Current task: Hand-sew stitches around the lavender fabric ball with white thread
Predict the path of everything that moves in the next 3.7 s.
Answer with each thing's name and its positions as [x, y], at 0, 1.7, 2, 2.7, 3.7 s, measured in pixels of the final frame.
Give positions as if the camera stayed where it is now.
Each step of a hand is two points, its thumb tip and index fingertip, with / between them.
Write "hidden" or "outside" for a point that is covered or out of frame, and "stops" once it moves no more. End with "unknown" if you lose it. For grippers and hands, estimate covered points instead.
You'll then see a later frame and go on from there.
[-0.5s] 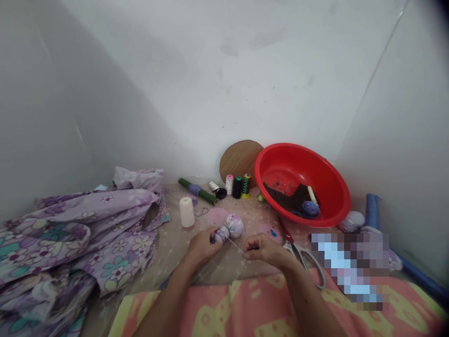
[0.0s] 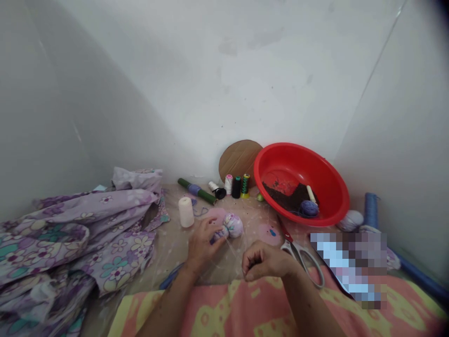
white sewing thread: [237, 257] [231, 236] [224, 234] [214, 237] [227, 241]
left hand: [223, 237]/[224, 229] [209, 228]/[210, 231] [205, 223]/[206, 226] [197, 223]/[200, 225] [215, 231]/[216, 233]
right hand: [248, 281]/[247, 280] [238, 239]/[234, 235] [231, 240]/[233, 245] [225, 254]/[226, 258] [230, 242]/[230, 253]

